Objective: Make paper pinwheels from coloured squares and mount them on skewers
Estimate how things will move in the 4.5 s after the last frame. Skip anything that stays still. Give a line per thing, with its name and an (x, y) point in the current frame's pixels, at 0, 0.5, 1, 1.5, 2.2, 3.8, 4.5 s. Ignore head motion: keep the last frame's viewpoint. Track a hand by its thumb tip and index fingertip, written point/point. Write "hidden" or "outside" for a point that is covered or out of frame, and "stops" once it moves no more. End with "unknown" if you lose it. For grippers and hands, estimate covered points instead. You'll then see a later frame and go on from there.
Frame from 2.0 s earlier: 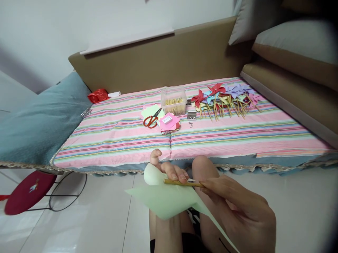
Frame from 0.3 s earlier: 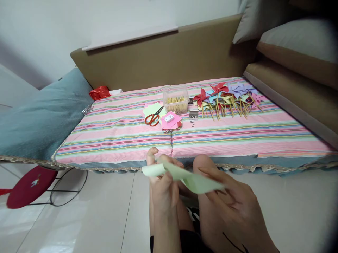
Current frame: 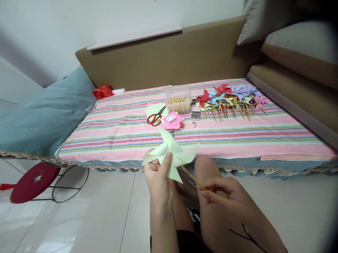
light green paper pinwheel on a skewer: (172, 154) (180, 148) (184, 144) (193, 138) (197, 133) (236, 85) (235, 85)
left hand: (171, 151)/(162, 149) (174, 151)/(170, 150) (183, 152)/(172, 148) (184, 150)/(175, 148) (200, 150)/(198, 149) unknown
right hand: (201, 191)/(198, 193) (203, 181)/(203, 188) (201, 180)/(202, 187) (206, 172)/(205, 179) (204, 160)/(201, 165) (246, 113)/(244, 117) (191, 127)/(189, 131)

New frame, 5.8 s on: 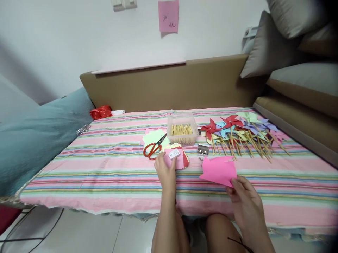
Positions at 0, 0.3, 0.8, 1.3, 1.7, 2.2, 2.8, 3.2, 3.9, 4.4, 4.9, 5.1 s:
bright pink paper square: (218, 171) (233, 192) outside outside outside outside outside outside outside outside outside outside
left hand: (175, 158)/(168, 153) (188, 193)/(202, 193) outside outside outside outside outside outside outside outside outside outside
right hand: (232, 179)/(235, 179) (252, 223)/(251, 219) outside outside outside outside outside outside outside/(265, 240) outside/(254, 246) outside outside

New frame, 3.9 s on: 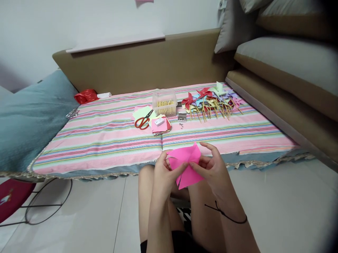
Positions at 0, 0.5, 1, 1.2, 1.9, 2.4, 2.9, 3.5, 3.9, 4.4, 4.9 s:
bright pink paper square: (187, 164) (187, 172) (190, 179) (191, 180) (190, 180) (190, 178) (190, 178) (192, 166) (188, 163) (186, 164) (185, 163)
left hand: (190, 161)/(179, 154) (172, 153)/(171, 153) (188, 170)/(183, 160) (189, 173)/(182, 158) (187, 174)/(183, 162) (186, 172)/(183, 161) (187, 172)/(182, 160) (182, 163)/(166, 147) (190, 161)/(175, 150) (186, 162)/(170, 153) (186, 162)/(171, 151)
right hand: (190, 161)/(199, 144) (189, 168)/(195, 150) (189, 174)/(192, 157) (189, 175)/(192, 157) (189, 175)/(192, 157) (188, 173)/(191, 156) (189, 172)/(192, 155) (194, 163)/(201, 151) (190, 159)/(201, 150) (187, 162)/(198, 149) (188, 162)/(199, 150)

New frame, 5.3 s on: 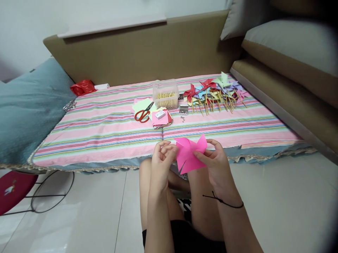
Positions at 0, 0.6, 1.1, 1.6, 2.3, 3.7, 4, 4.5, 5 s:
left hand: (178, 147)/(170, 144) (187, 151)/(174, 145) (187, 150)/(176, 147) (187, 152)/(183, 150) (190, 150)/(175, 144) (187, 151)/(170, 145) (186, 150)/(168, 146) (186, 151)/(171, 144) (187, 155)/(171, 146)

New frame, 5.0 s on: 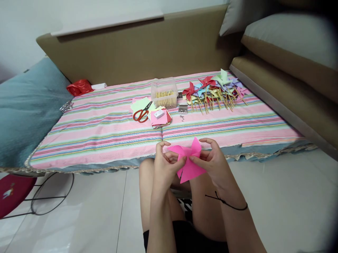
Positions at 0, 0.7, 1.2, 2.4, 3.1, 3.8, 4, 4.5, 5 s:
bright pink paper square: (188, 157) (171, 148) (180, 146) (187, 144) (183, 144) (187, 145) (188, 146) (187, 156) (182, 151)
left hand: (187, 156)/(170, 147) (167, 147)/(149, 149) (178, 148)/(158, 150) (184, 148)/(164, 147) (180, 146)/(161, 147) (185, 147)/(165, 148) (184, 148)/(167, 142) (186, 157)/(170, 144) (180, 152)/(164, 143)
right hand: (189, 155)/(200, 142) (183, 162)/(180, 157) (186, 151)/(189, 152) (187, 148)/(191, 150) (186, 149)/(194, 147) (188, 146)/(204, 135) (189, 146)/(201, 135) (186, 157)/(191, 137) (181, 152)/(190, 135)

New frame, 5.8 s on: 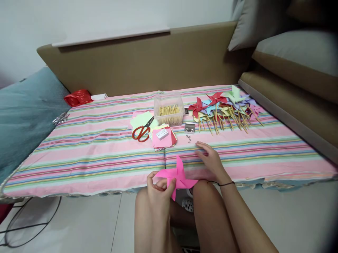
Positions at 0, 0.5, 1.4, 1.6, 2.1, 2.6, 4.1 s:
bright pink paper square: (177, 178) (180, 173) (195, 196) (201, 210) (207, 219) (208, 222) (214, 229)
small metal pin: (189, 142) (189, 142) (213, 221) (212, 234) (215, 241) (217, 248) outside
left hand: (176, 176)/(159, 173) (178, 171)/(164, 168) (193, 200)/(167, 187) (199, 212)/(169, 194) (208, 225)/(173, 201) (208, 227)/(173, 201) (214, 239)/(177, 202)
right hand: (197, 150)/(194, 145) (192, 147)/(189, 140) (216, 216)/(217, 217) (215, 223)/(214, 229) (224, 231)/(219, 238) (224, 235)/(218, 244) (227, 241)/outside

